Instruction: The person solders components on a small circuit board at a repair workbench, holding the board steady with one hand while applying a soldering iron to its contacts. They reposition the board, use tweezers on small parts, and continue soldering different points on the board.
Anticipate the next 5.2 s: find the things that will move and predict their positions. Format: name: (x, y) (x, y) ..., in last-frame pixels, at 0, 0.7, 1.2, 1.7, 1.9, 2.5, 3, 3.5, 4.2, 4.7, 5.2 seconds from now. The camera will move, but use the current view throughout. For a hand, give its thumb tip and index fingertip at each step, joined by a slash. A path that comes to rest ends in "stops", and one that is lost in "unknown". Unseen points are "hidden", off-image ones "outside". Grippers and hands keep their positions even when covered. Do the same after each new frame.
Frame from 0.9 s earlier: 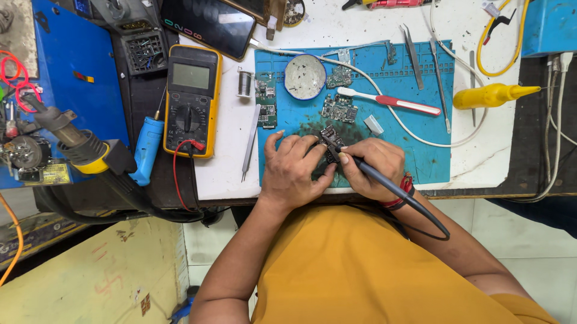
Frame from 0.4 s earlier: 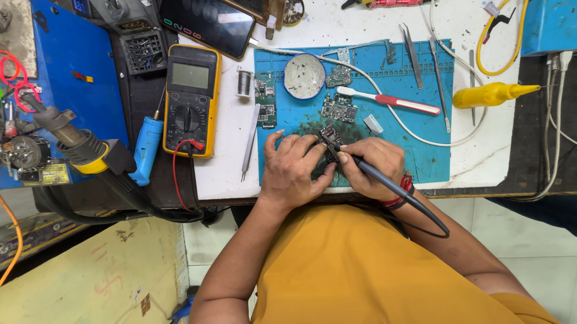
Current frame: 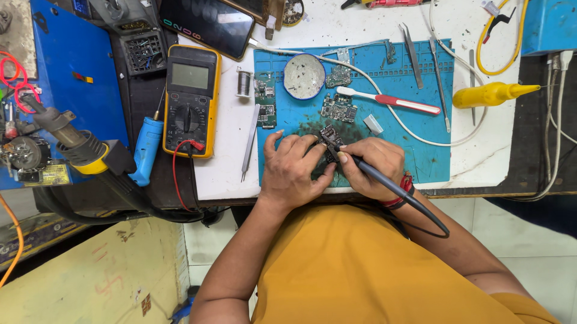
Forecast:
dark grey soldering iron: (373, 174) (377, 165) (388, 162) (376, 176) (374, 178) stops
left hand: (332, 166)/(322, 147) (334, 164)/(319, 139) (322, 153)/(318, 122) (315, 159)/(310, 139) (316, 158)/(310, 140) stops
right hand: (342, 152)/(346, 150) (349, 150)/(358, 139) (364, 146)/(375, 131) (345, 159)/(350, 158) (341, 160)/(346, 159) stops

